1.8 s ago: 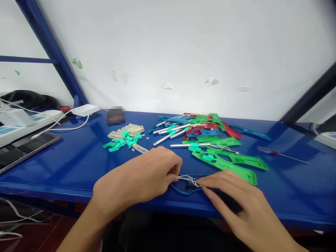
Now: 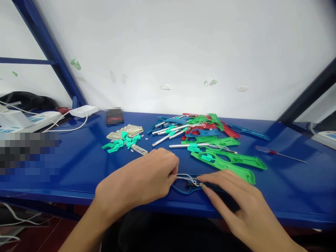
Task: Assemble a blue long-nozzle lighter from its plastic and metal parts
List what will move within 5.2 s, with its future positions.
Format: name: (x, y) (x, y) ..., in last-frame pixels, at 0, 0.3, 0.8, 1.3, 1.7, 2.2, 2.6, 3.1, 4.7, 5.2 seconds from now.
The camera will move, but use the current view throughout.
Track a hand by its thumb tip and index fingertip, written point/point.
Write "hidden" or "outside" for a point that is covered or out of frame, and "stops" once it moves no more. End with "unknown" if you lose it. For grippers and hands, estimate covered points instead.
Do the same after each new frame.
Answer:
metal nozzle tube with teal collar and white wires: (180, 176) (180, 176) (187, 178) (185, 178) (183, 177) (183, 177) (183, 176) (182, 176) hidden (177, 173)
left hand: (175, 169)/(173, 183) (173, 171)/(170, 182) (179, 172)/(181, 183) (174, 171)/(178, 184) (174, 171)/(179, 182) (172, 171)/(179, 183) (172, 170)/(179, 183) (173, 169)/(180, 181) unknown
right hand: (206, 188)/(197, 182) (209, 187)/(198, 182) (208, 186)/(198, 178) (201, 194)/(189, 182) (202, 195)/(190, 183) (201, 194)/(189, 179) (201, 194)/(189, 179) (202, 195)/(190, 182) (201, 194)/(193, 176) (201, 194)/(191, 178)

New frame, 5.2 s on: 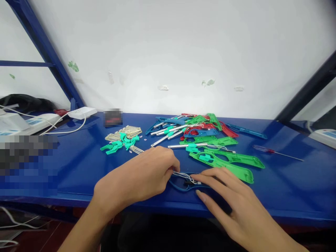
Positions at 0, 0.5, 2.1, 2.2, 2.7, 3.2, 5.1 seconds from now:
blue plastic lighter shell half: (194, 183) (194, 183) (194, 184) (194, 185) (193, 186) (193, 186) (201, 185)
left hand: (167, 168)/(179, 180) (167, 169)/(176, 182) (171, 168)/(180, 180) (169, 169)/(180, 182) (168, 169)/(178, 182) (169, 169)/(179, 183) (180, 173)/(177, 179)
right hand: (200, 194)/(190, 179) (202, 191)/(193, 180) (202, 188)/(191, 176) (203, 186)/(192, 178) (200, 178)/(196, 183) (199, 176)/(196, 182) (215, 176)/(207, 173)

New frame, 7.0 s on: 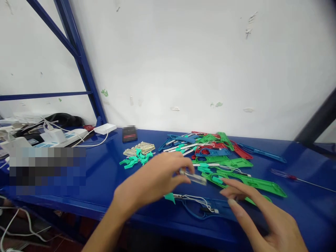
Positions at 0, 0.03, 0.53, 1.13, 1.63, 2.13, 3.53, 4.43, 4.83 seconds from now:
small clear fuel tank: (195, 178) (202, 183) (218, 192) (219, 191) (230, 186) (236, 184) (231, 186) (230, 186) (227, 187)
small teal plastic lever: hidden hidden hidden hidden (218, 179) (226, 178) (221, 178) (220, 176) (211, 168)
left hand: (188, 179)/(192, 177) (195, 186)/(200, 182) (148, 160)/(151, 166) (144, 163)/(147, 168) (213, 173)/(219, 179) (223, 178)/(228, 177) (215, 175)/(223, 181) (214, 172)/(226, 178) (214, 173)/(216, 172)
right hand: (227, 199)/(222, 182) (226, 200)/(222, 181) (227, 199)/(219, 190) (226, 197)/(219, 189) (237, 192)/(229, 185) (240, 191)/(231, 185) (239, 191)/(229, 185) (237, 193)/(228, 185) (235, 193)/(227, 186)

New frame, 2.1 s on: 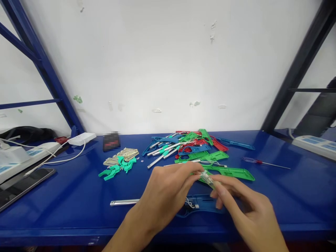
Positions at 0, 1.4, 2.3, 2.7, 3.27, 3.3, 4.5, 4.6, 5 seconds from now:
small clear fuel tank: (209, 180) (206, 182) (205, 182) (203, 183) (200, 183) (200, 183) (200, 186) stops
small teal plastic lever: (202, 175) (199, 175) (197, 174) (189, 167) (187, 164) (187, 165) hidden hidden hidden
left hand: (199, 175)/(203, 174) (193, 173)/(201, 178) (191, 171)/(202, 174) (193, 172)/(193, 170) (193, 170)/(191, 165) (193, 170)/(191, 165) (194, 173)/(187, 171) stops
right hand: (215, 185)/(208, 180) (214, 185)/(207, 181) (213, 187)/(206, 181) (211, 188)/(204, 182) (208, 190)/(203, 184) (207, 191)/(203, 185) (209, 197)/(200, 191) (209, 197)/(200, 192) (211, 196)/(196, 184)

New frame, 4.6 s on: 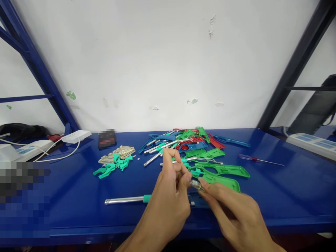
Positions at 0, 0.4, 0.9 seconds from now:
right hand: (204, 194)/(195, 190) (206, 194)/(192, 182) (203, 193)/(193, 183)

